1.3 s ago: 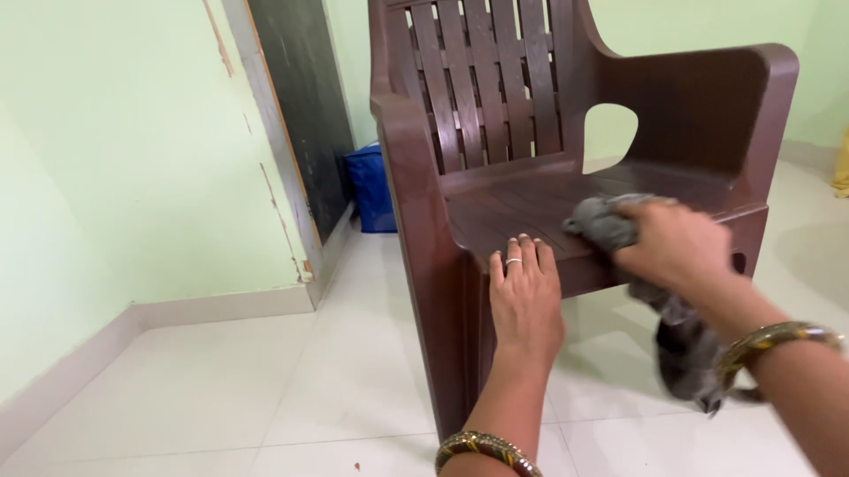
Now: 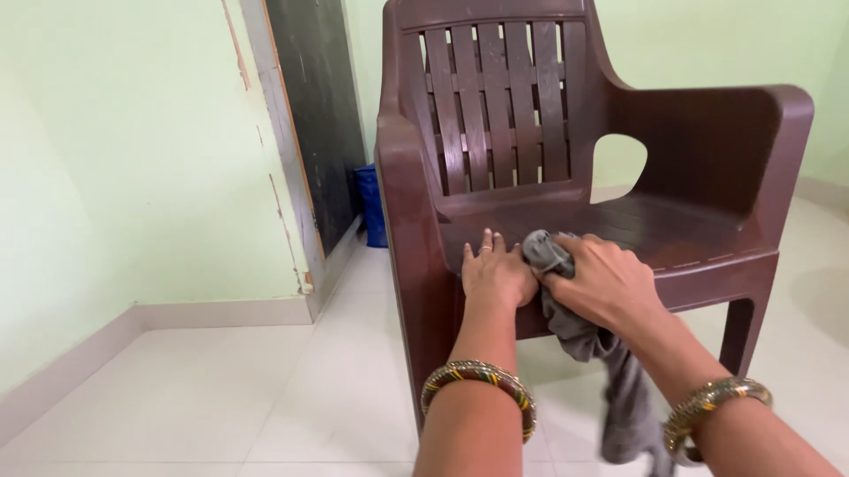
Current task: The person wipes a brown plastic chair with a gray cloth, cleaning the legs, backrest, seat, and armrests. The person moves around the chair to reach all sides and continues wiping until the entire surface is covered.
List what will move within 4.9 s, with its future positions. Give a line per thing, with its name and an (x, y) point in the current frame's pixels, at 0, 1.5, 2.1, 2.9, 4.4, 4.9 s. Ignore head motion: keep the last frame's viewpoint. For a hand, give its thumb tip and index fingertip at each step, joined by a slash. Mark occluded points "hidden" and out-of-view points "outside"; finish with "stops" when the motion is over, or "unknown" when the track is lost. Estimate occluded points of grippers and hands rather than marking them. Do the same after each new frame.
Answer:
brown plastic chair: (557, 219) (527, 219) (527, 222) (548, 221) (568, 230) (562, 231)
gray cloth: (590, 331) (628, 302) (657, 298) (695, 270) (630, 293) (588, 303)
left hand: (539, 263)/(517, 242) (507, 218)/(478, 213) (501, 212)/(472, 201) (553, 284)/(508, 259) (504, 296)/(476, 270) (547, 310)/(514, 280)
right hand: (555, 277)/(563, 242) (587, 263)/(602, 225) (494, 255)/(505, 232) (666, 244)/(673, 209) (617, 288)/(614, 275) (573, 317)/(539, 276)

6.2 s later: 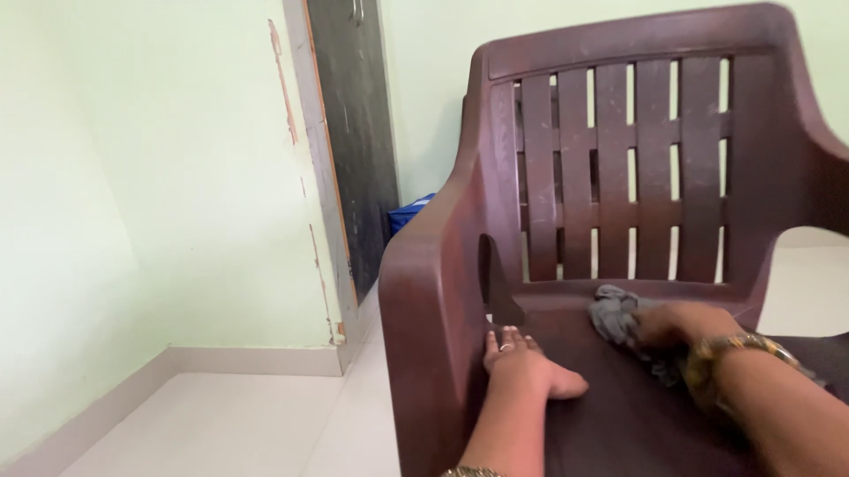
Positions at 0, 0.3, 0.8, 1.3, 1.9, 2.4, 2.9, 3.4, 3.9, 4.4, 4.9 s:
brown plastic chair: (617, 278) (612, 279) (629, 289) (603, 279) (625, 281) (655, 293) (641, 311) (602, 321) (614, 303) (779, 349) (620, 314)
gray cloth: (630, 329) (563, 331) (655, 384) (609, 335) (719, 334) (734, 389) outside outside outside outside hidden
left hand: (577, 382)/(519, 335) (581, 394)/(524, 329) (576, 370)/(539, 332) (605, 409)/(547, 351) (613, 399)/(556, 334) (601, 365)/(574, 345) (602, 383)/(565, 347) outside outside outside outside
right hand: (622, 348)/(617, 312) (528, 331)/(514, 302) (666, 446)/(645, 367) (604, 361)/(607, 325) (755, 369)/(725, 318) (724, 436)/(721, 362) outside outside outside outside unknown

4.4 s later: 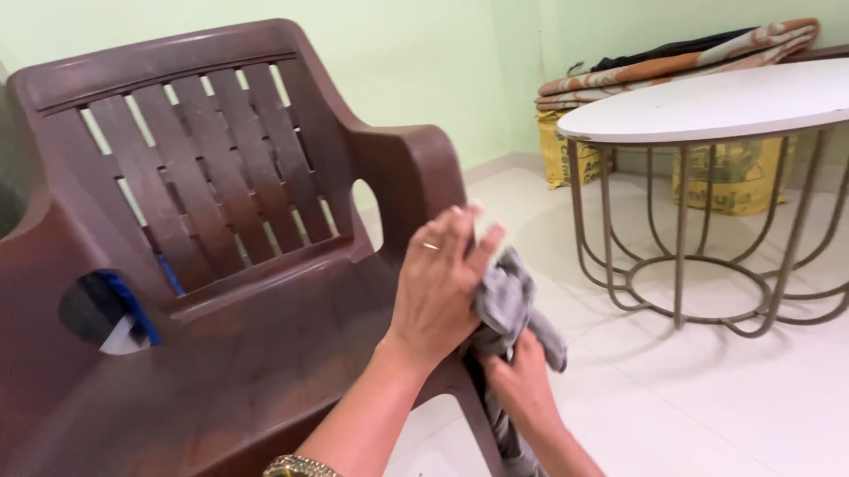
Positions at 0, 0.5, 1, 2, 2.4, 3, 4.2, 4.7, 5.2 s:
brown plastic chair: (252, 291) (259, 296) (296, 295) (331, 294) (331, 295) (327, 295) (307, 303) (303, 302) (265, 314)
gray cloth: (511, 311) hidden hidden outside outside outside (567, 476) (577, 472) (539, 452)
left hand: (480, 271)/(482, 224) (522, 465)/(520, 447) outside (505, 437)/(497, 424) (504, 441)/(499, 427) (494, 453)/(490, 447) (487, 317)/(484, 325) (489, 326)/(480, 324) (469, 312)/(418, 225)

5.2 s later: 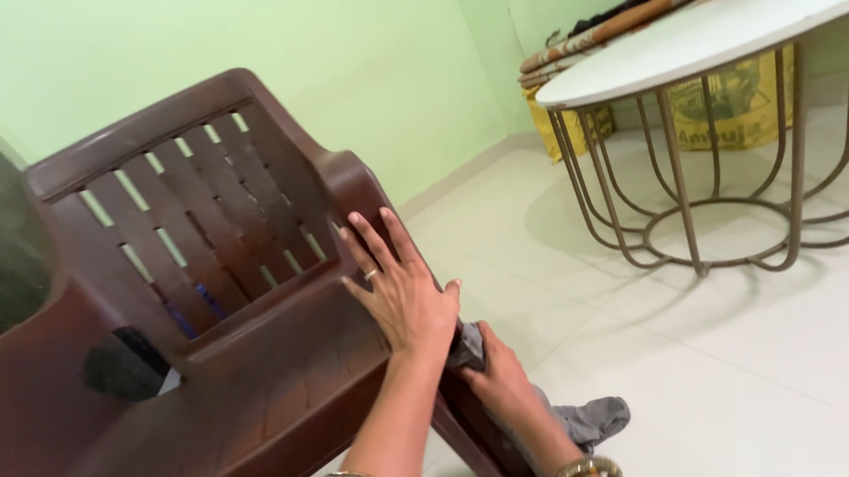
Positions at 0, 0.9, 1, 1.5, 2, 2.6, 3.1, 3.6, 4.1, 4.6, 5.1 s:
brown plastic chair: (252, 318) (123, 380) (127, 375) (107, 351) (232, 296) (213, 315) (175, 348) (143, 359) (132, 368) (138, 360) (133, 371)
gray cloth: (557, 411) (383, 475) (386, 470) (315, 396) (410, 362) (401, 369) (357, 374) (371, 392) (410, 426) outside (482, 469)
left hand: (451, 284)/(378, 210) (246, 448)/(90, 381) (237, 465)/(81, 394) (165, 253)/(81, 189) (350, 294)/(349, 296) (300, 365)/(291, 365) (299, 384)/(297, 369) (298, 386)/(298, 375) (323, 404)/(286, 343) (334, 408)/(279, 359) (336, 408)/(280, 360)
right hand: (460, 372)/(477, 324) outside outside (307, 370)/(301, 365) (338, 370)/(348, 351) (398, 316)/(388, 315) (304, 376)/(305, 347) (310, 405)/(320, 355) (356, 429)/(358, 378) outside/(458, 448) (504, 445)/(511, 432)

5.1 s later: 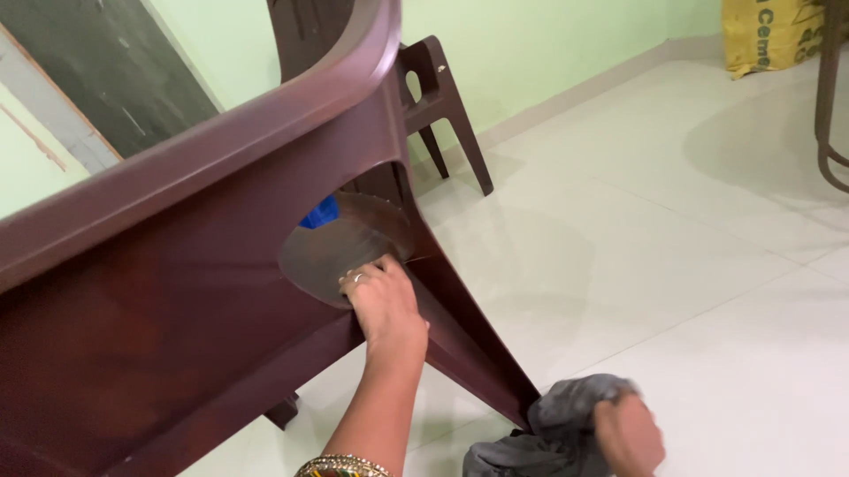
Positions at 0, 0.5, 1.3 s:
brown plastic chair: (232, 245) (231, 250) (249, 247)
gray cloth: (557, 427) (569, 426) (516, 359)
right hand: (589, 412)/(598, 399) (552, 441)/(548, 418) (461, 312)/(466, 296)

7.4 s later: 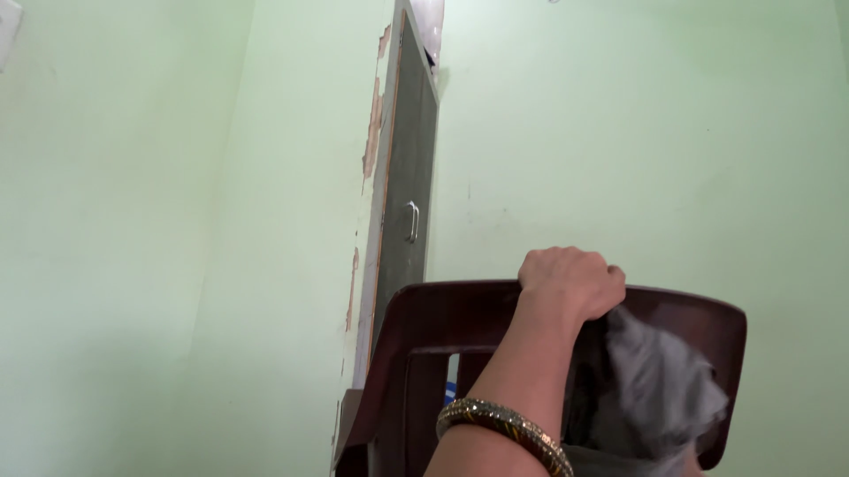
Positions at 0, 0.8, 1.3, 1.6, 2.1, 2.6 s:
brown plastic chair: (544, 391) (564, 400) (515, 402) (514, 392) (516, 395) (542, 404)
gray cloth: (643, 391) (596, 448) (495, 403) (651, 412) (734, 440) (646, 411)
left hand: (607, 267)/(588, 298) (609, 261)/(598, 273) (572, 258)/(547, 267) (562, 261)/(533, 286) (568, 264)/(544, 289) (563, 253)/(537, 265)
right hand: (673, 470)/(678, 424) (563, 309)/(567, 283) (491, 349)/(486, 328) (613, 359)/(608, 332) (694, 366)/(699, 343) (584, 358)/(580, 323)

